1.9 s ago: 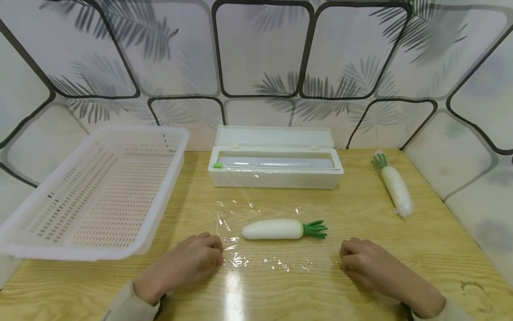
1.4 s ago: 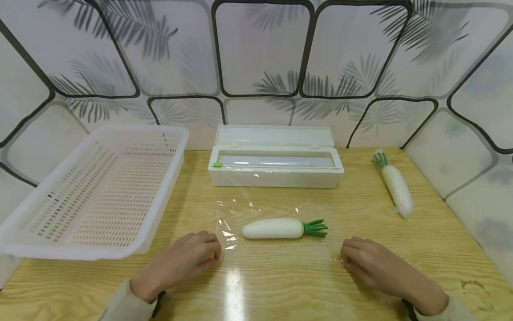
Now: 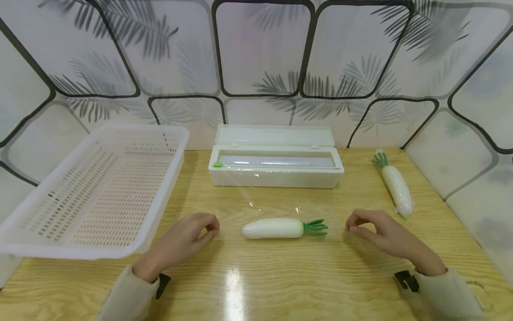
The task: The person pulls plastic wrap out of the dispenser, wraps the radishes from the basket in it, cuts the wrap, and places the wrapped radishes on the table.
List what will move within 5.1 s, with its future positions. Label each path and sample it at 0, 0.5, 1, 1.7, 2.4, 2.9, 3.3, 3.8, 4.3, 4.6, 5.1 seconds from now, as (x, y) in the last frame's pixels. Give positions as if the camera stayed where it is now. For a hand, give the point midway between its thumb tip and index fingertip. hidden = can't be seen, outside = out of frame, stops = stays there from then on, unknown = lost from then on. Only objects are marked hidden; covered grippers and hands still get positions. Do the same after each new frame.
white radish with green top: (281, 228) (281, 228) (281, 228) (281, 228) (281, 228) (281, 228) (281, 226) (281, 223) (282, 217) (282, 215) (283, 211)
clear plastic wrap sheet: (279, 218) (279, 217) (279, 216) (278, 216) (278, 216) (278, 216) (277, 215) (278, 212) (278, 206) (278, 204) (279, 200)
left hand: (218, 234) (220, 223) (221, 221) (219, 223) (231, 220) (248, 233) (249, 226) (251, 221) (254, 213) (254, 214) (255, 208)
right hand: (350, 229) (344, 220) (337, 218) (337, 217) (324, 225) (318, 231) (317, 232) (316, 228) (314, 222) (313, 219) (314, 211)

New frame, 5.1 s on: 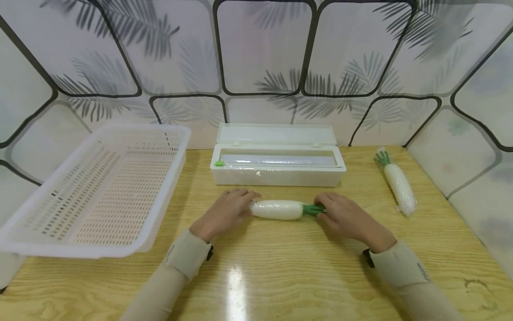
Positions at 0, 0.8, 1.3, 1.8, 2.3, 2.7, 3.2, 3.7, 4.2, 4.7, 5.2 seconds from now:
white radish with green top: (285, 210) (284, 203) (284, 197) (283, 193) stops
clear plastic wrap sheet: (281, 199) (280, 194) (280, 190) (279, 187) (279, 187) (290, 186) stops
left hand: (256, 206) (256, 199) (257, 197) (255, 189) (247, 188) (230, 172) (222, 165) (226, 166) (222, 163) stops
right hand: (316, 210) (314, 201) (314, 195) (313, 195) (314, 194) (312, 188) (289, 176) (242, 167) (218, 165) (213, 163) (214, 162)

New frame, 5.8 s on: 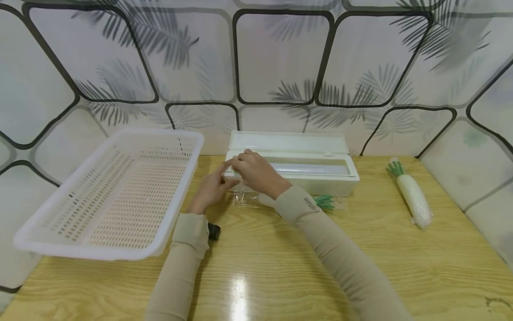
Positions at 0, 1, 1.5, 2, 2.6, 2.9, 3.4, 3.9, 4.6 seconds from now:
green slide cutter: (235, 170) (237, 170) (236, 170) hidden hidden hidden hidden hidden (353, 175)
right hand: (234, 169) (243, 175) (234, 170) (227, 169) (241, 172) (256, 173) (316, 176) (351, 178) (344, 178)

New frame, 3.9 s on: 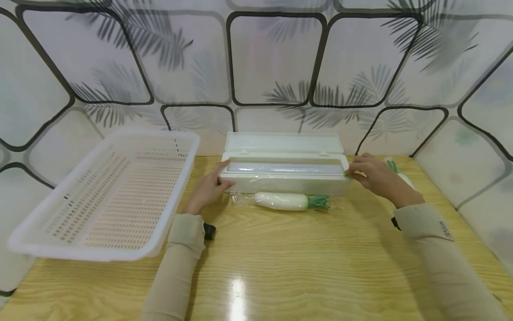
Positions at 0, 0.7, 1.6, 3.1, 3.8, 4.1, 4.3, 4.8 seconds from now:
clear plastic wrap sheet: (285, 194) (285, 194) (286, 195) (287, 200) (288, 204) (287, 205) (287, 205) (287, 200)
left hand: (232, 170) (231, 169) (241, 177) (236, 197) (236, 211) (236, 211) (236, 210) (233, 202)
right hand: (345, 177) (339, 177) (338, 177) (342, 195) (341, 210) (337, 212) (335, 213) (340, 204)

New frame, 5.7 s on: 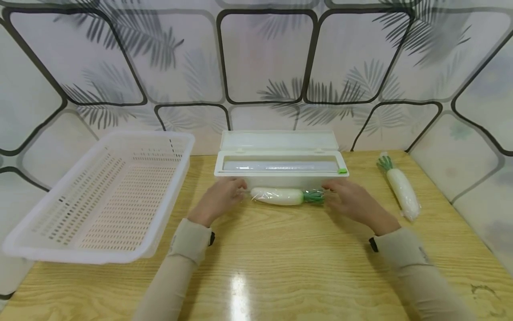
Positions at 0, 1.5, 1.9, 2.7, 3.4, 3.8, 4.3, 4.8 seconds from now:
left hand: (246, 194) (249, 196) (252, 196) (249, 198) (253, 200) (253, 198) (253, 193) (257, 191)

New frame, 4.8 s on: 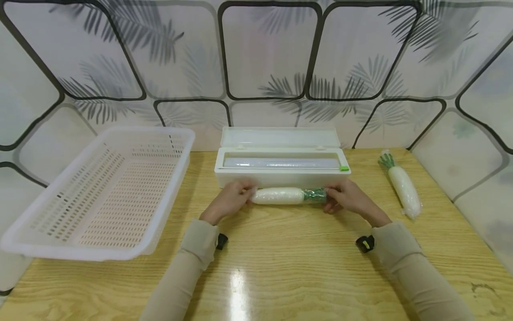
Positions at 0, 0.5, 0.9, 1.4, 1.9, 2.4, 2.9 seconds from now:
white radish with green top: (285, 196) (286, 196) (294, 198) (322, 201) (354, 197) (371, 192) (375, 186)
clear plastic wrap sheet: (285, 196) (285, 196) (293, 198) (321, 201) (353, 198) (370, 192) (375, 187)
left hand: (258, 188) (258, 196) (266, 202) (295, 198) (331, 207) (357, 209) (376, 209)
right hand: (323, 193) (323, 194) (330, 195) (352, 188) (374, 177) (381, 166) (376, 161)

